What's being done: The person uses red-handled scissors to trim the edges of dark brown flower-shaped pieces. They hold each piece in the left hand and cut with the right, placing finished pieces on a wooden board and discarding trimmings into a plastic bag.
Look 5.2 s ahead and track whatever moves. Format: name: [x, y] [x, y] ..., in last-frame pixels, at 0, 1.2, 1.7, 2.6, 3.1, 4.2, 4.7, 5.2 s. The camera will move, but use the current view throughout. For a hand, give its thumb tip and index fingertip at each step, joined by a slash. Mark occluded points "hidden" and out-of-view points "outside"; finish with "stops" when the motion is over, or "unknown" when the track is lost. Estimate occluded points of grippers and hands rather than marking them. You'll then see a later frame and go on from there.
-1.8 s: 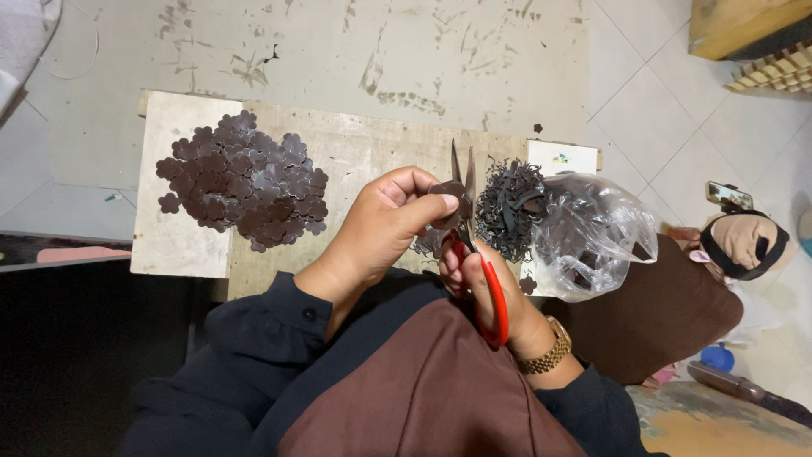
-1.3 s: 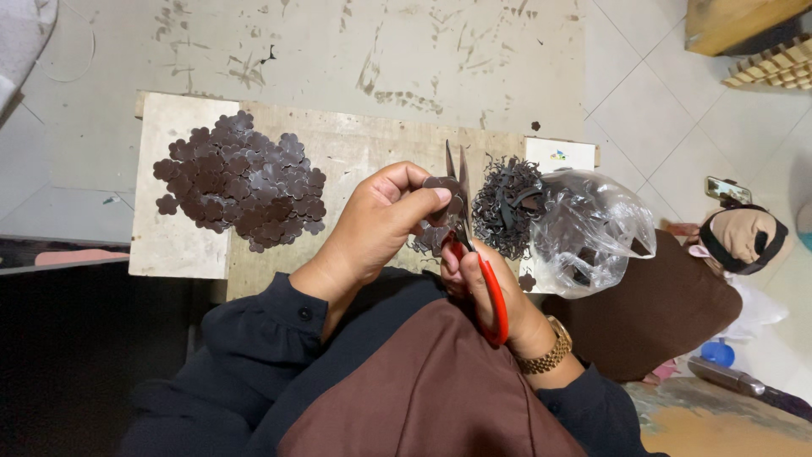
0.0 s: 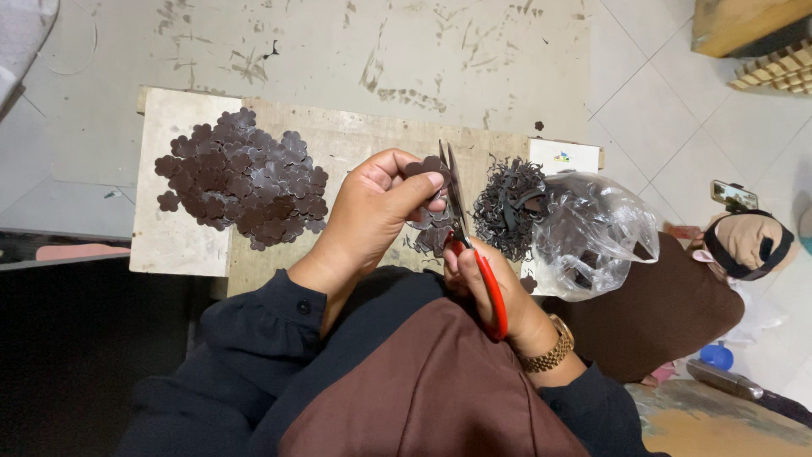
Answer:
red-handled scissors: [463, 236] [459, 235] [458, 237] [458, 237] [458, 235] [461, 234] [459, 236] [473, 218]
dark brown flower-shaped piece: [429, 175] [429, 183] [426, 186] [430, 185] [438, 194] [450, 205] [439, 204] [429, 191]
left hand: [434, 178]/[431, 176] [439, 189]/[434, 177] [436, 194]/[424, 170] [436, 191]/[427, 175] [443, 194]/[439, 187] [446, 201]/[446, 204] [436, 198]/[436, 195] [418, 184]/[426, 178]
right hand: [464, 250]/[452, 273] [465, 255]/[448, 272] [465, 255]/[450, 274] [465, 259]/[443, 270] [466, 258]/[439, 263] [471, 253]/[444, 268] [467, 254]/[452, 274] [447, 240]/[459, 232]

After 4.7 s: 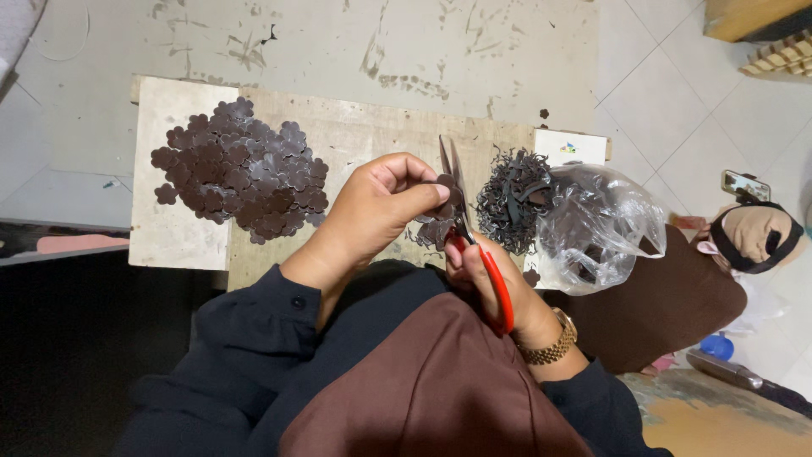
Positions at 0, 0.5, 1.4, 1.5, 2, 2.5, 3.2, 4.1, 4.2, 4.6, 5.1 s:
red-handled scissors: [463, 228] [476, 210] [443, 241] [439, 258] [454, 283] [500, 295] [502, 318] [513, 295] [516, 287] [540, 221] [493, 169]
dark brown flower-shaped piece: [443, 196] [432, 183] hidden hidden hidden hidden hidden hidden hidden hidden hidden
dark brown flower-shaped piece: hidden hidden hidden hidden hidden hidden hidden [448, 213] [450, 214] [456, 189] [443, 200]
left hand: [439, 190]/[439, 186] [421, 175]/[429, 169] [312, 183]/[272, 159] [330, 183]/[295, 151] [370, 216]/[360, 180] [419, 281]/[428, 216] [480, 252]/[475, 191] [464, 224]/[466, 215] [466, 207]/[467, 208] [446, 197]/[457, 180] [412, 202]/[434, 189]
right hand: [471, 247]/[455, 268] [450, 232]/[463, 225] [457, 267]/[473, 231] [463, 270]/[475, 235] [473, 289]/[491, 263] [496, 325]/[530, 296] [495, 346]/[525, 325] [497, 322]/[517, 301] [496, 316]/[515, 295] [533, 243]/[512, 240] [462, 195]/[480, 179]

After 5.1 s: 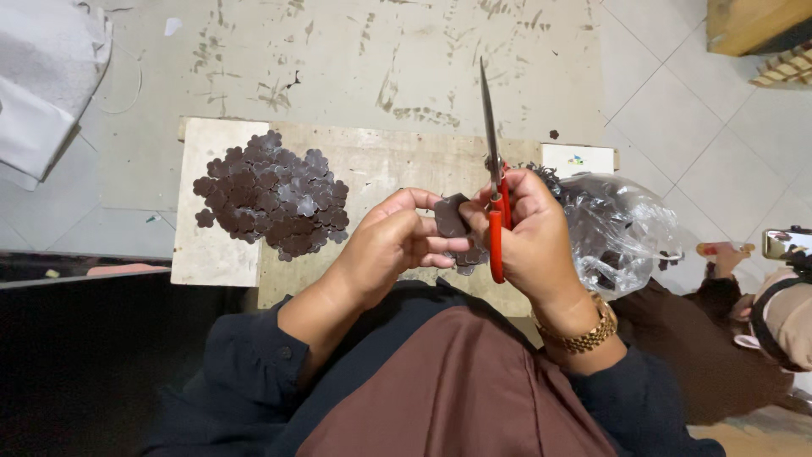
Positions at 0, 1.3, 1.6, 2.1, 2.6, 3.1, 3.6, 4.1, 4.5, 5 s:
red-handled scissors: [496, 184] [483, 229] [473, 240] [474, 238] [475, 237] [472, 237] [470, 237] [468, 238] [463, 241] [462, 243]
dark brown flower-shaped piece: [452, 216] [436, 194] [448, 176] [449, 190] [448, 195] [444, 194] [440, 193] [435, 190] stops
left hand: [423, 219]/[443, 206] [425, 199]/[429, 191] [443, 187]/[437, 179] [447, 198]/[431, 203] [454, 204]/[432, 208] [449, 197]/[430, 205] [446, 197]/[424, 205] [441, 196]/[420, 201] [444, 201]/[421, 201] [436, 197]/[419, 195]
right hand: [469, 209]/[485, 194] [459, 261]/[468, 233] [470, 276]/[446, 238] [483, 269]/[438, 242] [481, 262]/[441, 247] [479, 263]/[443, 256] [475, 261]/[453, 272] [475, 266]/[459, 281] [476, 266]/[449, 279] [481, 263]/[461, 286]

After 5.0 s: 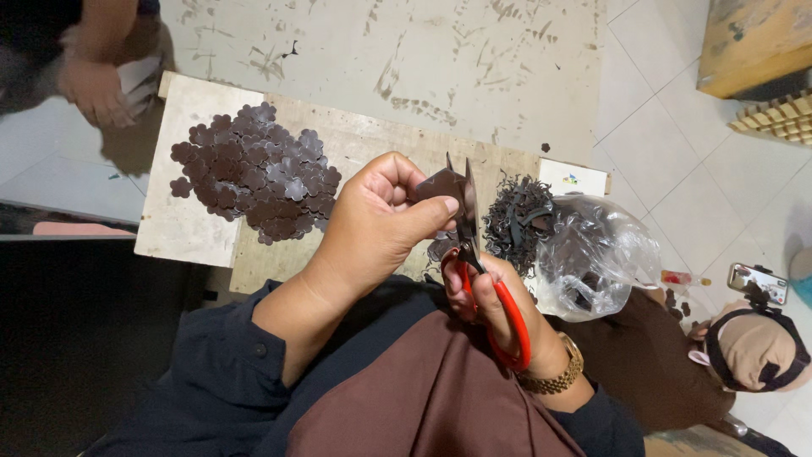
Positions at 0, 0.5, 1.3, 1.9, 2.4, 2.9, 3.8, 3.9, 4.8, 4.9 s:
dark brown flower-shaped piece: [440, 190] [438, 188] [439, 194] [440, 198] [449, 215] [447, 212] [454, 212] [455, 214] [451, 207] [443, 207]
left hand: [446, 200]/[428, 194] [443, 197]/[423, 189] [444, 204]/[429, 196] [443, 206]/[433, 202] [454, 219]/[447, 212] [450, 207]/[447, 206] [455, 207]/[455, 208] [455, 210]/[456, 211] [454, 203]/[454, 196] [445, 202]/[447, 199]
right hand: [486, 275]/[456, 292] [483, 273]/[453, 291] [479, 274]/[450, 288] [476, 274]/[443, 283] [482, 276]/[428, 255] [480, 276]/[426, 253] [482, 271]/[436, 274] [479, 270]/[435, 274] [473, 263]/[447, 277] [473, 264]/[447, 275]

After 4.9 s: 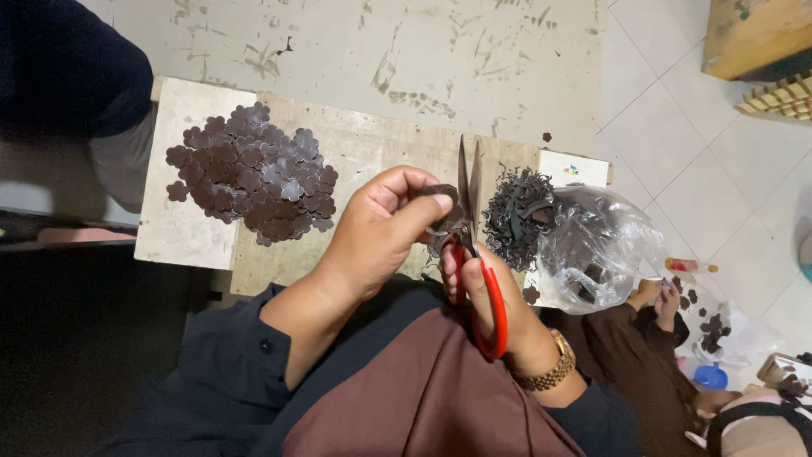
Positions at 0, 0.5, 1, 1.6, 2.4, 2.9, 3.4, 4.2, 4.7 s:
red-handled scissors: [467, 236] [458, 246] [458, 244] [457, 247] stops
dark brown flower-shaped piece: [439, 204] [432, 205] [429, 202] [423, 199] [420, 197] stops
left hand: [441, 199]/[443, 196] [441, 202]/[440, 210] [438, 201]/[438, 211] [433, 201]/[433, 205] [435, 203]/[437, 202] [433, 201]/[431, 197] [432, 206]/[428, 198] [424, 197]/[415, 177] [424, 202]/[404, 172]
right hand: [471, 262]/[445, 272] [468, 276]/[424, 254] [468, 269]/[438, 277] [464, 272]/[447, 286] [463, 276]/[444, 285] [469, 271]/[443, 284] [472, 272]/[450, 291] stops

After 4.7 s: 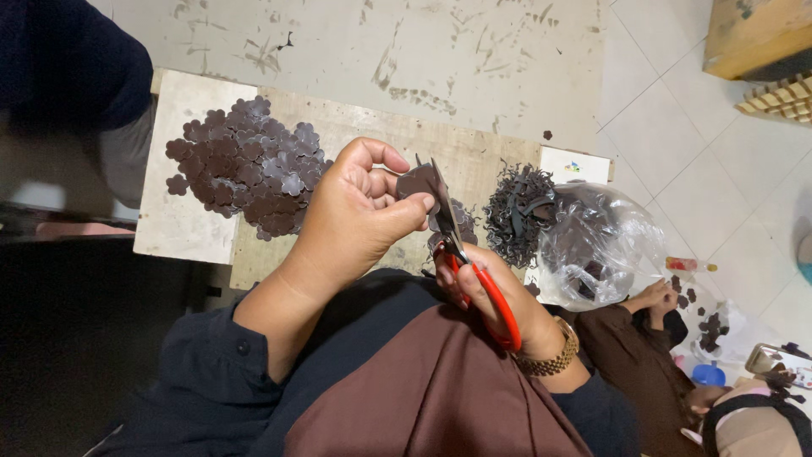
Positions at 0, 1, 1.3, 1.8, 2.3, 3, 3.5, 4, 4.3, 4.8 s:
red-handled scissors: [453, 244] [458, 241] [457, 237] [481, 195] [475, 208] [473, 217] [470, 220] [467, 221] stops
dark brown flower-shaped piece: [417, 187] [435, 202] [438, 200] [466, 158] [465, 172] [460, 182] [451, 179] [442, 175] [438, 175] [431, 175]
left hand: [425, 196]/[405, 167] [438, 204]/[438, 201] [438, 192]/[435, 189] [466, 145]/[465, 141] [464, 162]/[463, 158] [456, 172]/[454, 169] [448, 167]/[448, 167] [446, 167]/[443, 165] [446, 167]/[444, 167] [443, 169]/[440, 171]
right hand: [464, 267]/[451, 284] [477, 268]/[433, 267] [476, 268]/[429, 265] [493, 221]/[448, 240] [488, 230]/[444, 250] [488, 234]/[456, 257] [481, 241]/[459, 265] [480, 243]/[456, 264] [474, 247]/[453, 261] [474, 247]/[451, 265]

